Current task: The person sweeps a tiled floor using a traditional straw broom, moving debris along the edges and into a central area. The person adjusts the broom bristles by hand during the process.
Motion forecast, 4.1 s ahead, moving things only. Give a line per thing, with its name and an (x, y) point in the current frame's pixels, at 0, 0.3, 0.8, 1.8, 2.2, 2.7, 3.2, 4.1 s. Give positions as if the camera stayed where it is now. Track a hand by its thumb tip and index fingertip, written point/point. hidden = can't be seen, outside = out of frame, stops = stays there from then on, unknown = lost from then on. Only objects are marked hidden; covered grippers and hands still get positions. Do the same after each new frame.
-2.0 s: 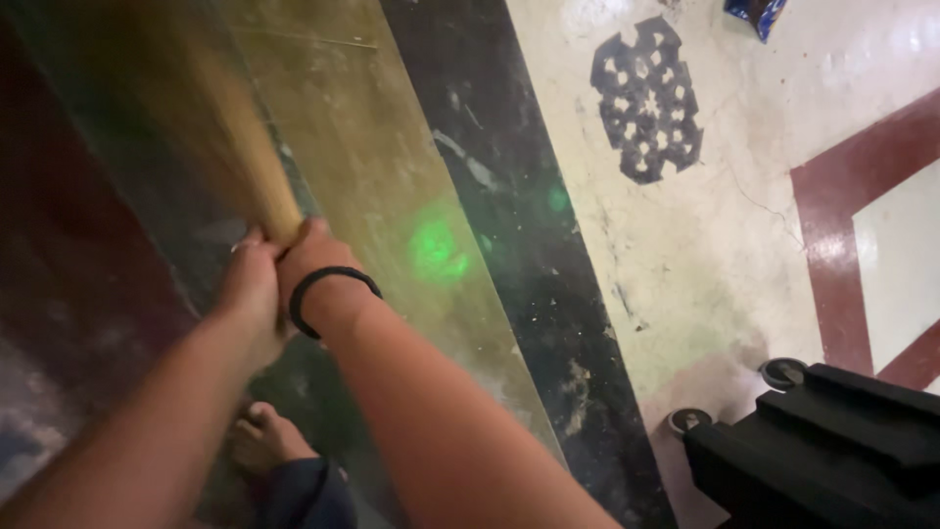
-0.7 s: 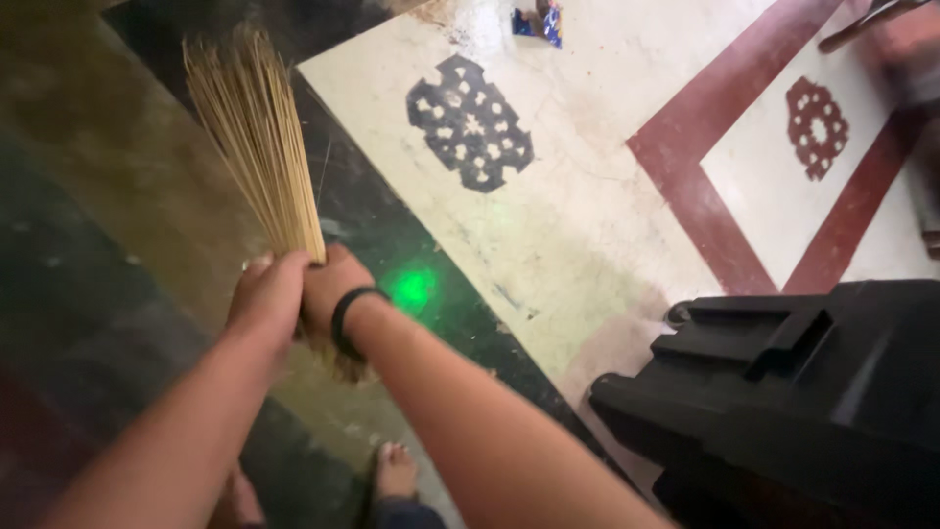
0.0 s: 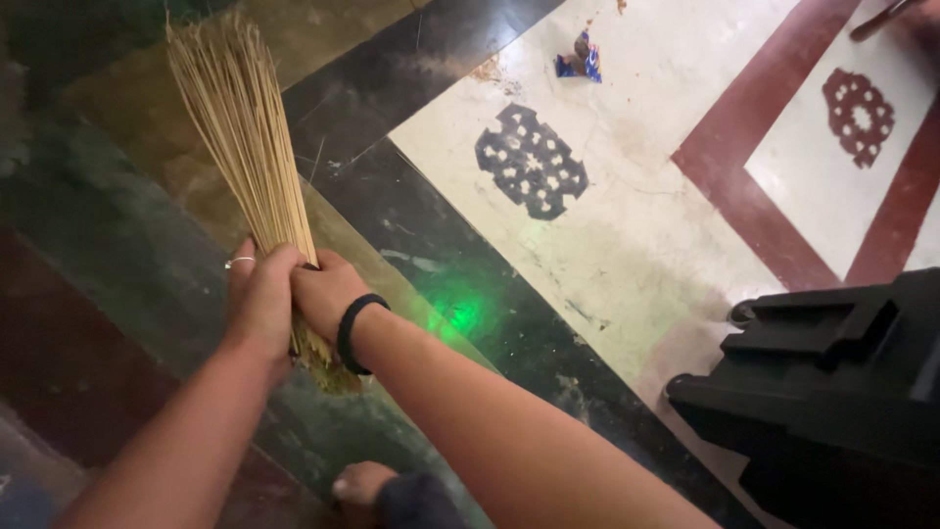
straw broom: (264, 184) (194, 180) (160, 131) outside outside outside outside outside
left hand: (292, 251)/(294, 227) (229, 257)/(229, 228) (197, 184)/(196, 171) (205, 34)/(209, 29) (124, 5)/(145, 13) outside outside outside
right hand: (287, 266)/(290, 265) (226, 272)/(226, 272) (198, 208)/(201, 213) (210, 74)/(223, 89) (139, 47)/(147, 65) outside/(150, 20) outside outside

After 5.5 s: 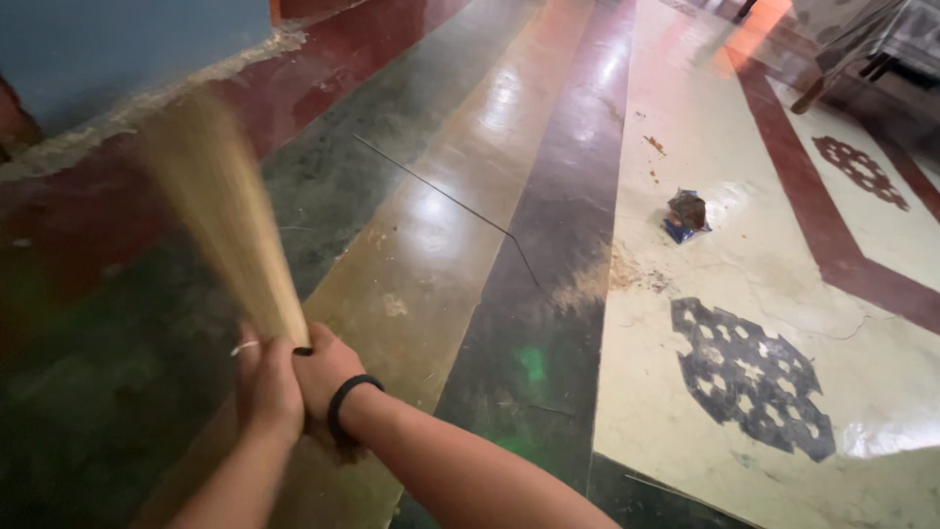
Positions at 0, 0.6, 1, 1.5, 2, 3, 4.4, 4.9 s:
straw broom: (247, 257) (249, 241) (267, 283) (236, 267) (204, 274) (292, 267) (308, 249) (303, 276)
left hand: (281, 338)/(263, 314) (282, 335)/(227, 313) (277, 342)/(269, 314) (268, 320)/(265, 299) (253, 339)/(256, 314) (290, 324)/(274, 299) (283, 324)/(258, 297) (306, 344)/(305, 320)
right hand: (277, 348)/(296, 344) (279, 343)/(301, 346) (269, 357)/(284, 368) (268, 332)/(292, 345) (257, 348)/(279, 352) (283, 334)/(303, 347) (290, 331)/(307, 337) (300, 356)/(313, 370)

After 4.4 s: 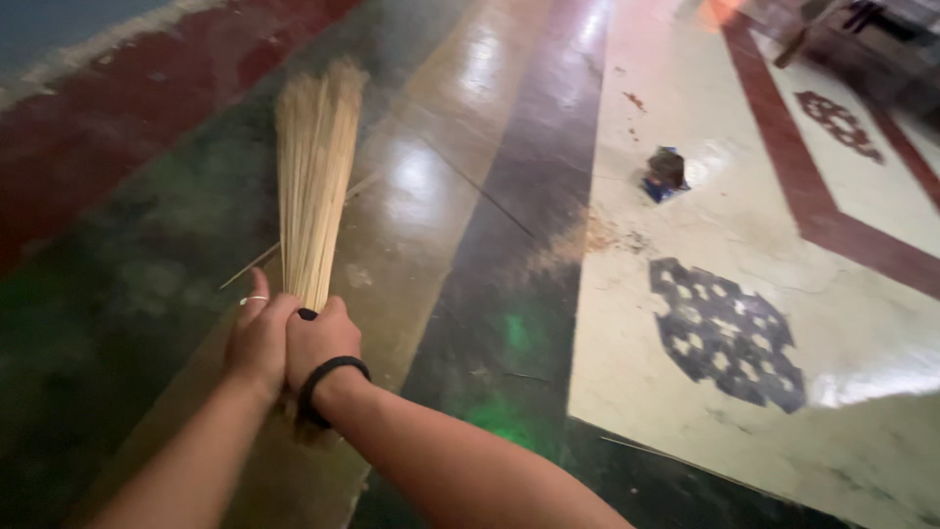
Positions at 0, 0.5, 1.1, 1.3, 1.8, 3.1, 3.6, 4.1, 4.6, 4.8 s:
straw broom: (311, 220) (307, 249) (281, 255) (333, 243) (342, 251) (308, 269) (296, 287) (277, 287) (360, 285) (263, 302)
left hand: (289, 298)/(261, 272) (314, 319)/(310, 296) (289, 326)/(294, 313) (321, 315)/(313, 280) (345, 311)/(331, 279) (326, 336)/(309, 302) (351, 385)/(326, 356) (333, 381)/(313, 337) (357, 387)/(337, 341) (327, 399)/(285, 363)
right hand: (297, 304)/(314, 311) (308, 330)/(322, 345) (283, 334)/(308, 345) (316, 323)/(337, 337) (337, 322)/(360, 336) (317, 352)/(347, 361) (336, 400)/(357, 396) (312, 397)/(336, 394) (327, 394)/(354, 401) (303, 419)/(327, 412)

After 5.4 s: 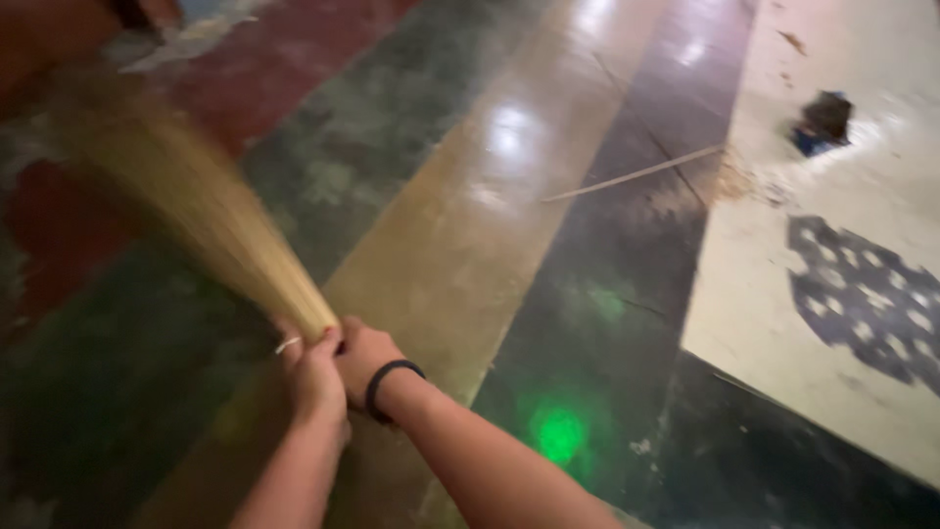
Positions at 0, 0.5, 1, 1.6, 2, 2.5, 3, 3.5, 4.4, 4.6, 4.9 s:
straw broom: (235, 242) (120, 310) (273, 259) (446, 205) (450, 209) (436, 193) (461, 193) (523, 242) (360, 201) (396, 215) (469, 197)
left hand: (336, 327)/(296, 307) (265, 364)/(215, 361) (319, 353)/(294, 322) (455, 299)/(433, 259) (465, 298)/(444, 263) (467, 274)/(442, 245) (458, 282)/(441, 249) (483, 301)/(480, 270) (387, 282)/(381, 249) (413, 295)/(406, 269) (445, 279)/(442, 252)
right hand: (316, 343)/(342, 339) (255, 382)/(277, 370) (301, 365)/(327, 365) (432, 303)/(452, 313) (447, 305)/(465, 311) (456, 286)/(476, 291) (450, 289)/(472, 296) (472, 302)/(488, 319) (385, 299)/(412, 293) (407, 304)/(430, 307) (441, 288)/(462, 294)

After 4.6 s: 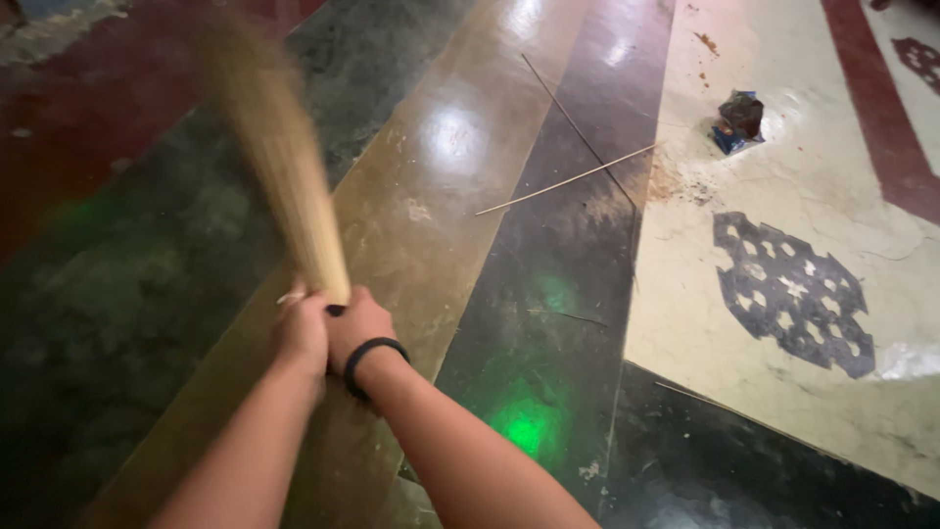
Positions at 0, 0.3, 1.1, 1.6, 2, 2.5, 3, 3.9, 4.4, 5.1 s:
straw broom: (301, 206) (380, 184) (400, 184) (483, 199) (480, 219) (424, 239) (488, 180) (361, 215) (272, 129) (179, 155)
left hand: (326, 291)/(318, 264) (360, 271)/(356, 243) (419, 264)/(395, 234) (459, 273)/(444, 239) (485, 298)/(466, 264) (465, 320)/(446, 284) (483, 273)/(453, 240) (391, 299)/(385, 268) (290, 193)/(286, 200) (262, 234)/(224, 212)
right hand: (317, 301)/(346, 303) (354, 281)/(379, 287) (409, 280)/(430, 279) (452, 282)/(468, 290) (474, 307)/(488, 311) (452, 332)/(467, 330) (477, 282)/(488, 283) (385, 309)/(406, 309) (275, 216)/(294, 223) (249, 250)/(276, 252)

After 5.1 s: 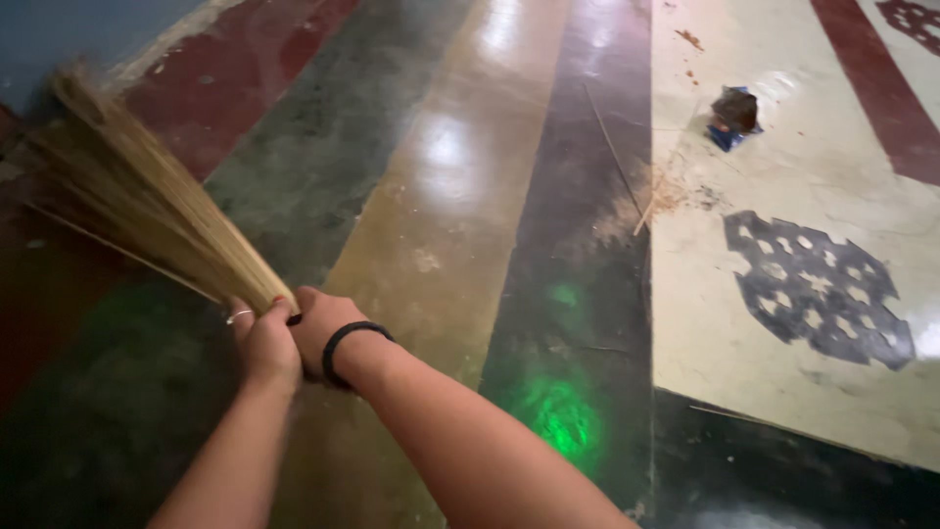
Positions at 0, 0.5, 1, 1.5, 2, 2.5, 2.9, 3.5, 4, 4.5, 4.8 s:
straw broom: (198, 235) (215, 196) (311, 214) (302, 198) (340, 197) (396, 181) (396, 192) (351, 211) (392, 200) (397, 195) (421, 175)
pale thin broom straw: (125, 253) (162, 230) (199, 206) (237, 183) (365, 186) (353, 289) (212, 182) (296, 186) (360, 187) (367, 188) (365, 165)
left hand: (286, 295)/(246, 277) (301, 282)/(287, 270) (297, 264)/(285, 254) (292, 256)/(295, 255) (328, 256)/(324, 252) (359, 270)/(354, 267) (296, 237)/(296, 237) (348, 240)/(346, 237) (412, 266)/(405, 273) (416, 293)/(413, 298) (411, 259)/(407, 268)
right hand: (277, 317)/(301, 312) (276, 310)/(300, 302) (310, 309)/(328, 311) (329, 318)/(336, 311) (362, 312)/(369, 311) (384, 275)/(382, 287) (401, 299)/(403, 296) (403, 328)/(393, 317) (457, 274)/(415, 305) (461, 263)/(421, 294) (471, 249)/(426, 282)

